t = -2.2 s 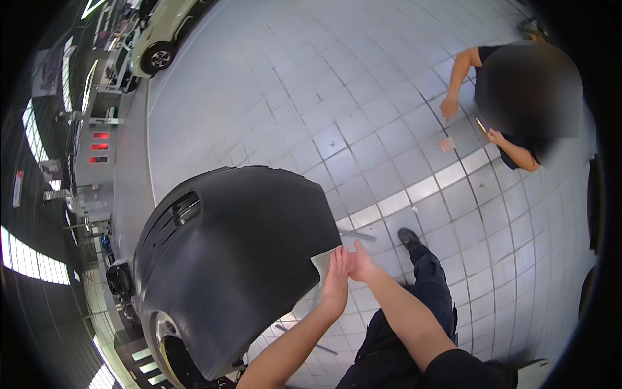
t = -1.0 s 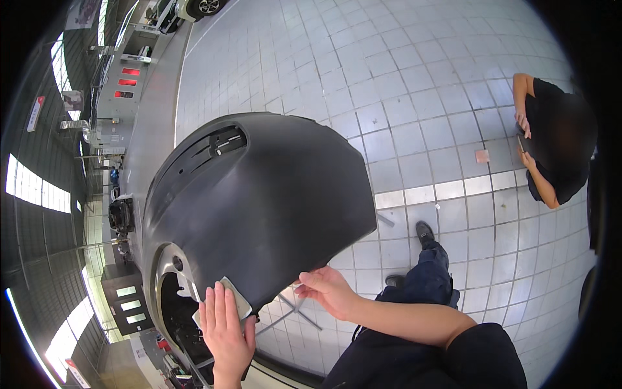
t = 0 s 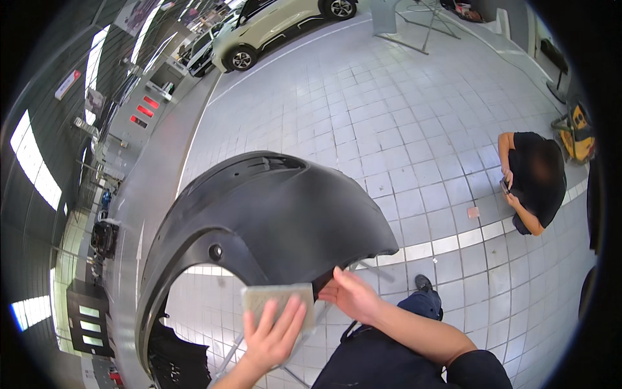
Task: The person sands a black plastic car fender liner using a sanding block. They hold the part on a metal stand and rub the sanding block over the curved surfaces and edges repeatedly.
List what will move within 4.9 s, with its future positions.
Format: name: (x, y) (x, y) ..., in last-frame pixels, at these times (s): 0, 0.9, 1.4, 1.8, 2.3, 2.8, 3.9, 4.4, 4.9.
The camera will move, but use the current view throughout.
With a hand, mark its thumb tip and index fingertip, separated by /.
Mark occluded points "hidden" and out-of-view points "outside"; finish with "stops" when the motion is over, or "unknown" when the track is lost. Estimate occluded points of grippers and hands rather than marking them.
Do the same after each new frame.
grey sanding pad: (278, 305) (293, 315) (295, 325) (291, 312) (260, 268) (247, 255) (196, 268) (189, 270) (156, 345)
black plastic car bumper panel: (199, 219) (193, 219) (184, 236) (169, 247) (177, 245) (168, 265) (166, 262) (165, 277) (172, 279)
left hand: (286, 327)/(294, 306) (306, 332)/(312, 310) (312, 337)/(311, 316) (296, 325)/(293, 313) (284, 285)/(267, 263) (262, 267)/(251, 246) (213, 273)/(200, 259) (201, 273)/(191, 259) (170, 345)/(152, 341)
right hand: (340, 266)/(318, 274) (341, 261)/(323, 273) (351, 259)/(335, 272) (356, 253)/(340, 263) (366, 245)/(349, 254) (377, 237)/(357, 239) (367, 242)/(343, 233) (356, 239)/(345, 227) (343, 250)/(342, 239)

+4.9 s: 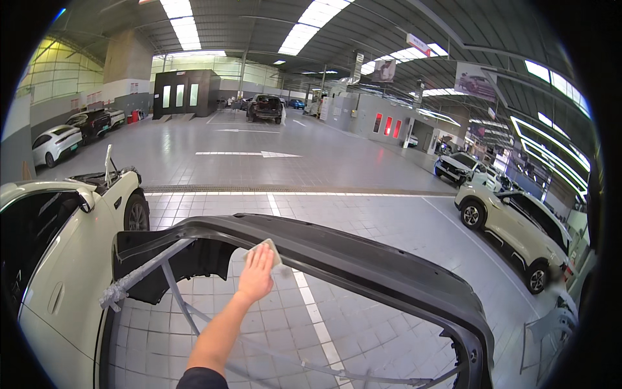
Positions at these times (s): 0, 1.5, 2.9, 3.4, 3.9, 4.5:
grey sanding pad: (264, 256) (259, 270) (252, 273) (243, 273) hidden hidden
black plastic car bumper panel: (340, 258) (302, 261) (281, 247) (298, 244) (371, 262) (404, 265)
left hand: (271, 278)/(274, 252) (261, 284)/(266, 265) (250, 250)/(261, 270) (247, 248)/(255, 255) (235, 235)/(246, 236) (218, 213)/(225, 211)
right hand: outside (411, 310)/(404, 303) (421, 311)/(414, 302) (424, 309)/(416, 300) (422, 307)/(416, 297) (433, 295)/(431, 287)

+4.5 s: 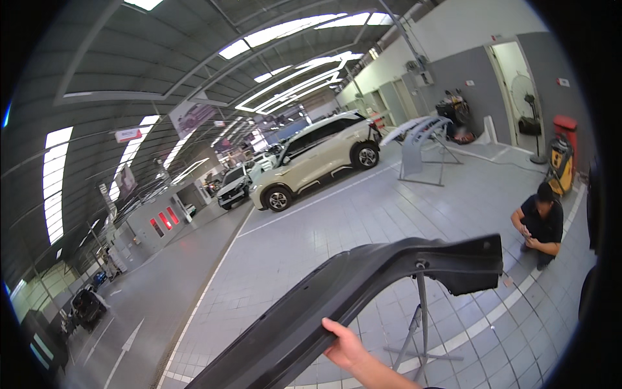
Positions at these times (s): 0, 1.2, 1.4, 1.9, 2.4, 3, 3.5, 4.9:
black plastic car bumper panel: (277, 336) outside outside outside outside outside outside hidden

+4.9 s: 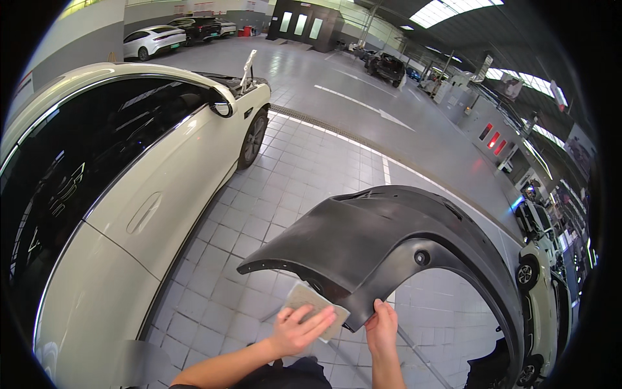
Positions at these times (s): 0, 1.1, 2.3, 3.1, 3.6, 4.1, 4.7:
grey sanding pad: (317, 310) (279, 259) (359, 303) (351, 280) (338, 287) (369, 244) (370, 240)
black plastic car bumper panel: (452, 233) (452, 232) (488, 264) (466, 258) (449, 271) (438, 289) (440, 284)
left hand: (321, 330)/(334, 318) (281, 280)/(284, 254) (367, 320)/(376, 297) (351, 286)/(356, 281) (336, 288)/(340, 283) (366, 251)/(374, 245) (365, 248)/(372, 244)
right hand: (379, 299)/(372, 303) (375, 296)/(362, 293) (382, 304)/(368, 306) (370, 276)/(359, 279) (366, 278)/(359, 286) (357, 278)/(347, 302) (361, 273)/(350, 300)

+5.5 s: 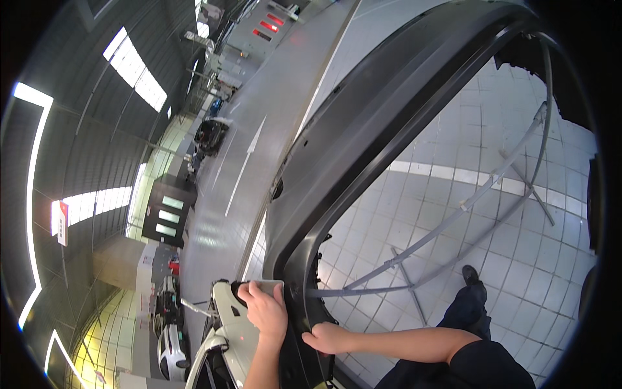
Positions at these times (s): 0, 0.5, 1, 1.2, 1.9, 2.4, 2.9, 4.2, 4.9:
grey sanding pad: (264, 290) (269, 278) (275, 262) (279, 244) (340, 164) (397, 85) (307, 201) (450, 51) (506, 3)
black plastic car bumper panel: (374, 122) (390, 102) (369, 101) (390, 92) (410, 66) (402, 69) (393, 86) (466, 20) (481, 18)
left hand: (278, 285)/(257, 282) (281, 278)/(268, 277) (290, 267)/(275, 263) (292, 252)/(277, 243) (307, 230)/(292, 220) (438, 91)/(423, 72) (331, 211)/(306, 202) (460, 65)/(451, 48) (520, 20)/(521, 15)
right hand: (302, 335)/(322, 349) (302, 329)/(320, 337) (308, 318)/(315, 322) (307, 317)/(313, 319) (457, 76)/(446, 75) (463, 80)/(450, 75) (463, 75)/(449, 73) (496, 51)/(486, 41) (476, 49)/(462, 41)

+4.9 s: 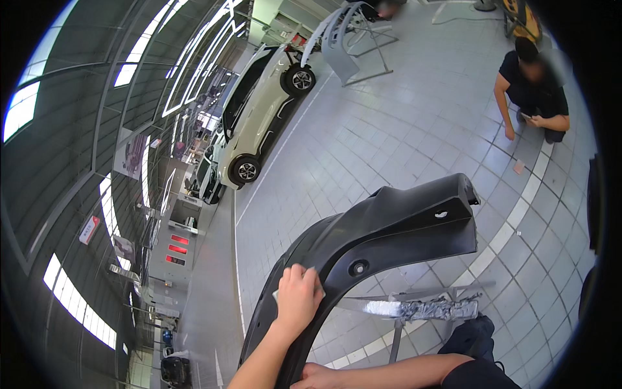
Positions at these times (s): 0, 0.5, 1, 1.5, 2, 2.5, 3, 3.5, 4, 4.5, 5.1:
grey sanding pad: (292, 290) (288, 337) (310, 292) (291, 324) outside (278, 355) outside outside outside outside outside
black plastic car bumper panel: (287, 311) (278, 333) (286, 324) (285, 341) (261, 386) (273, 366) (264, 386) outside outside outside outside
left hand: (317, 289)/(315, 283) (302, 342)/(292, 339) (322, 291)/(307, 288) (304, 326)/(289, 323) outside (293, 351)/(274, 350) outside outside outside outside unknown
right hand: (287, 387)/(276, 380) outside/(285, 387) outside/(284, 386) outside/(282, 380) (302, 346)/(282, 357) (308, 344)/(285, 354) (313, 336)/(299, 341) (326, 310)/(318, 309) outside outside outside

